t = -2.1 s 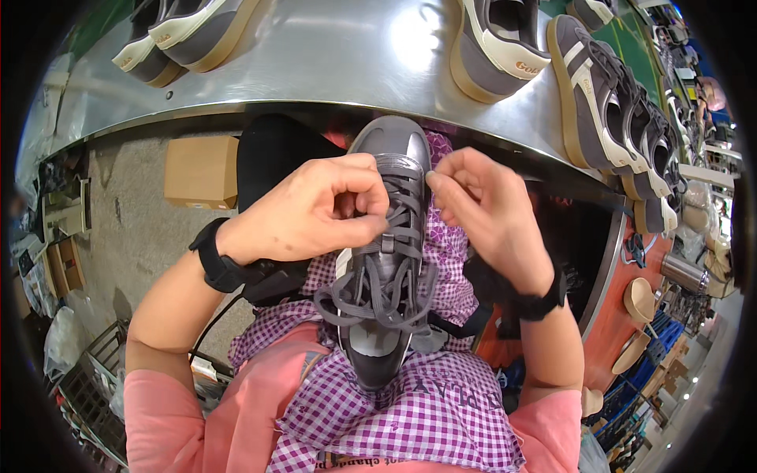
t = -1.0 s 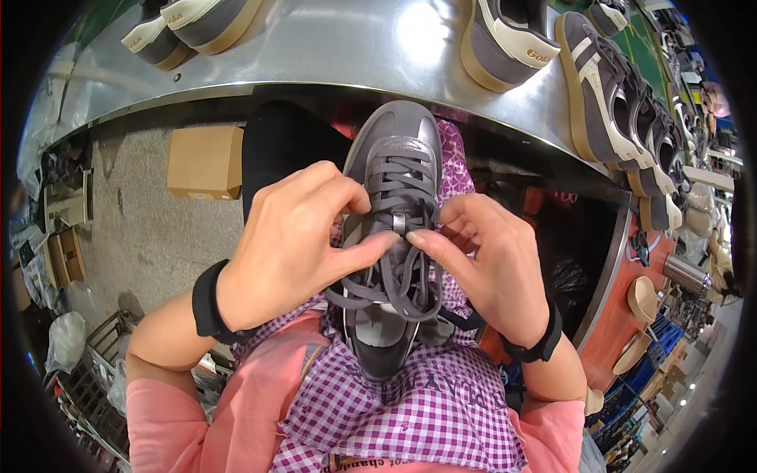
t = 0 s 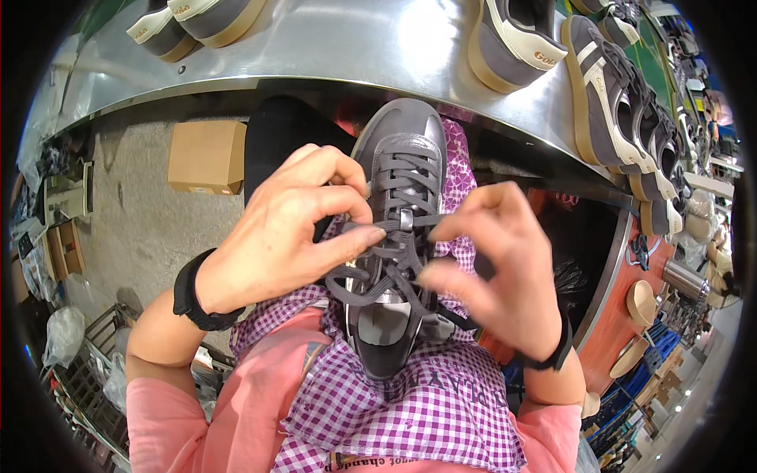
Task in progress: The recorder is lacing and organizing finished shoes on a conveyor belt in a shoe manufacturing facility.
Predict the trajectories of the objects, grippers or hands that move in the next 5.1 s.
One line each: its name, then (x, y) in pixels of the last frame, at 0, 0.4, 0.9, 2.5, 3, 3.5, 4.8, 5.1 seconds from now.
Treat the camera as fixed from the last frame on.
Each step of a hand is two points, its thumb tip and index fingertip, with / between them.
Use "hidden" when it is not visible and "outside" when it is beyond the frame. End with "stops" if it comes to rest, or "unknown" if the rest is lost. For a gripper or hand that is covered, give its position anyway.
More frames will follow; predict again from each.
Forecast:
grey sneaker with white stripes: (394, 236) (393, 235) (395, 238) (399, 242) (396, 246) (394, 245) (398, 247) (399, 251)
left hand: (366, 249)/(359, 222) (383, 287)/(387, 249) (344, 269)/(319, 270) (342, 400)/(327, 386) (370, 312)/(373, 278) unknown
right hand: (420, 271)/(447, 232) (561, 315)/(531, 327) (487, 252)/(489, 231) (454, 305)/(444, 296) (465, 292)/(470, 269) (403, 309)/(414, 266) (453, 370)/(445, 337) (443, 270)/(452, 263)

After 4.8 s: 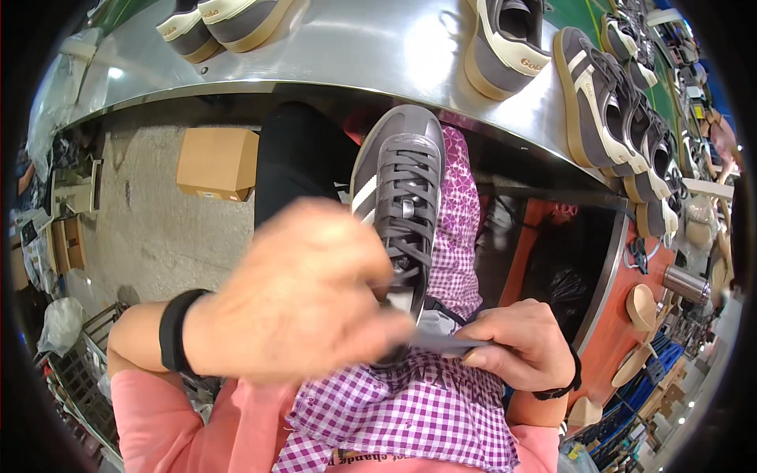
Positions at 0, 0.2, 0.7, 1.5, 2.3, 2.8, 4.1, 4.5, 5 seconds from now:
grey sneaker with white stripes: (399, 231) (398, 234) (397, 233) outside (327, 43) stops
grey sneaker with white stripes: (506, 41) (506, 41) (506, 41) (506, 41) (400, 224) (396, 232) stops
left hand: (383, 326)/(372, 302) (403, 232)/(416, 193) (328, 233)/(316, 214) outside (357, 282)/(365, 201) (378, 301)/(376, 202) (385, 212)/(384, 187) (380, 202)/(377, 187) (371, 224)/(353, 216)
right hand: (451, 355)/(443, 321) (442, 258)/(450, 251) (397, 292)/(439, 219) (524, 37)/(544, 31) (417, 297)/(441, 222) (436, 279)/(436, 215) (424, 207)/(425, 181) (434, 205)/(448, 200) (424, 228)/(437, 229)

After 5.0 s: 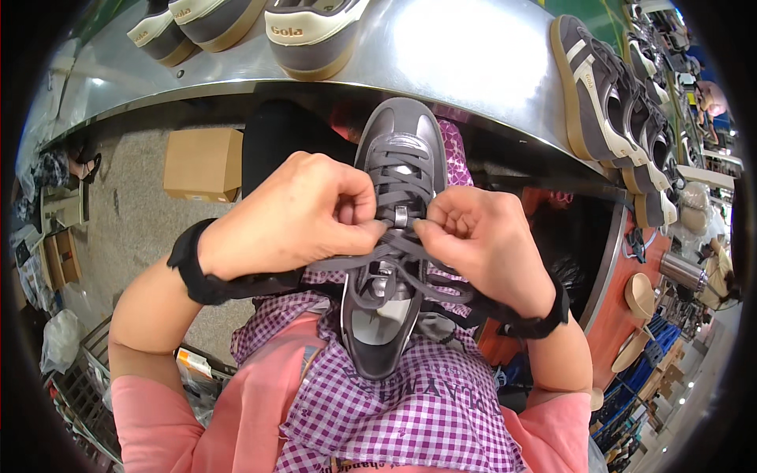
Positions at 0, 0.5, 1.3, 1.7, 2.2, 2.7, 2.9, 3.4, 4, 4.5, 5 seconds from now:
left hand: (368, 231)/(348, 224) (354, 229)/(345, 192) (368, 300)/(390, 269) (376, 310)/(404, 297) (385, 320)/(400, 308) (379, 318)/(393, 304) (398, 336)/(406, 315) (399, 294)/(391, 267) (352, 346)/(339, 332) (351, 261)/(352, 272) (361, 329)/(358, 307)
right hand: (423, 233)/(438, 232) (418, 258)/(445, 238) (447, 220)/(455, 222) (453, 336)/(450, 315) (423, 235)/(441, 227) (464, 259)/(451, 245) (458, 261)/(455, 245) (465, 237)/(463, 209) (457, 259)/(471, 243) (513, 345)/(506, 324) (539, 372)/(505, 368)

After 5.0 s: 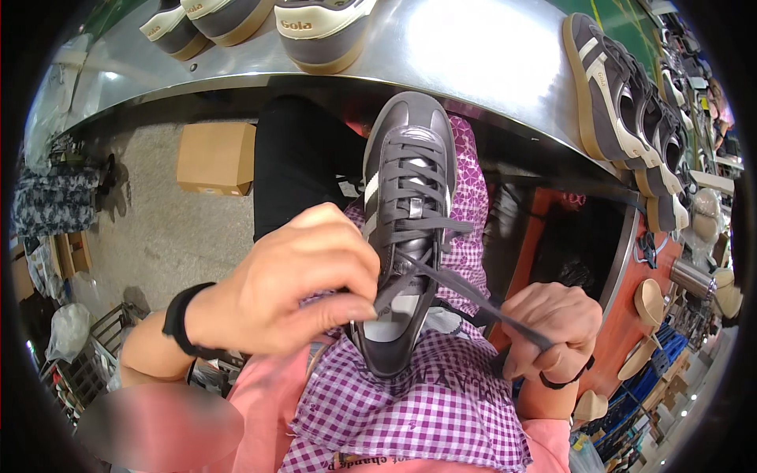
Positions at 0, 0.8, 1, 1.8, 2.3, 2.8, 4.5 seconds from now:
left hand: (362, 322)/(360, 299) (345, 342)/(325, 326) (298, 301)/(297, 246) (105, 274)/(95, 260) (341, 274)/(324, 256) (388, 253)/(391, 226) (375, 262)/(375, 249)
right hand: (542, 372)/(507, 367) (444, 315)/(445, 293) (470, 274)/(462, 269) (379, 319)/(390, 289) (403, 299)/(407, 271) (644, 457)/(640, 444) (446, 296)/(466, 297)

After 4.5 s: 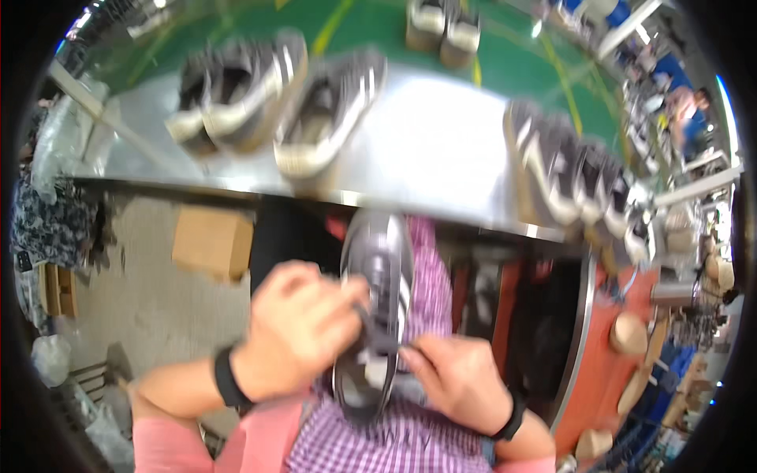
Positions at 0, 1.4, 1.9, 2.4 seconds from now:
grey sneaker with white stripes: (329, 112) (336, 93) (300, 1) (300, 1)
grey sneaker with white stripes: (373, 313) (399, 116) outside outside
pair of grey sneakers: (444, 28) (444, 28) (444, 28) (463, 30)
left hand: (348, 337)/(347, 327) (359, 184)/(345, 136) (424, 31)/outside (470, 65)/(461, 41)
right hand: (405, 360)/(422, 360) (449, 166)/(462, 142) (450, 173)/(461, 150) (448, 164)/(462, 143)

